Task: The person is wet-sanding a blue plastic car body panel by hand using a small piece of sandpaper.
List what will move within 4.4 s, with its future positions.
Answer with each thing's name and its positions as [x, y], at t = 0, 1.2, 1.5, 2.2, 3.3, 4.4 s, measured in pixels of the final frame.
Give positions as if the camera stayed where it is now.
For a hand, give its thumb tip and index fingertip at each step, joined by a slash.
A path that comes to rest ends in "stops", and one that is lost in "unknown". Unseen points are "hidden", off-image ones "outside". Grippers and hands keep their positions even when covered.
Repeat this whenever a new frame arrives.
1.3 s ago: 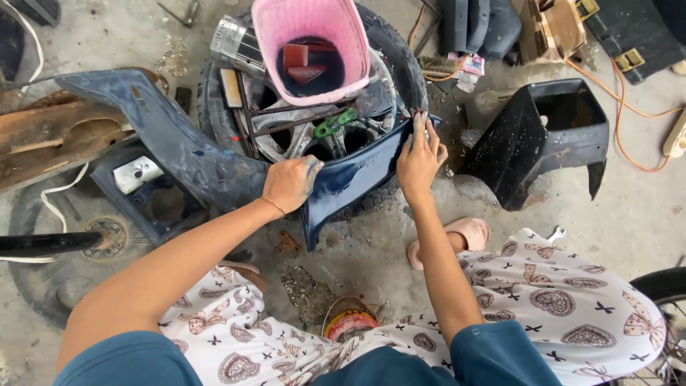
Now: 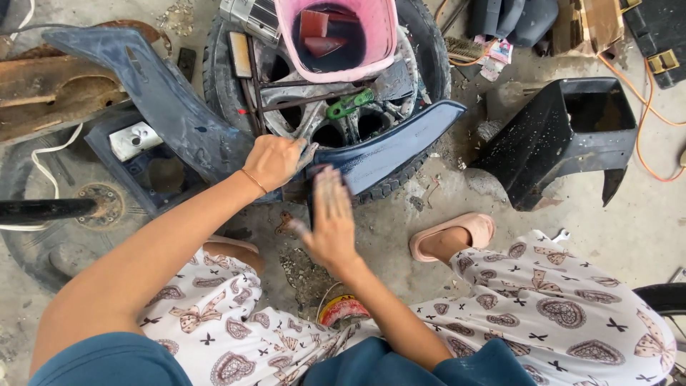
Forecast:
small piece of sandpaper: [325, 178] [324, 196] [364, 162] [353, 166] [361, 172] [456, 113]
blue plastic body panel: [236, 157] [233, 156] [236, 154] [243, 155] [254, 157] [254, 158]
left hand: [305, 156]/[299, 149] [301, 154]/[295, 151] [304, 151]/[296, 150] [332, 142]/[316, 156] stops
right hand: [287, 221]/[317, 175] [280, 245]/[310, 196] [327, 194]/[356, 157] [314, 200]/[343, 162] [323, 208]/[353, 170] [415, 117]/[455, 97]

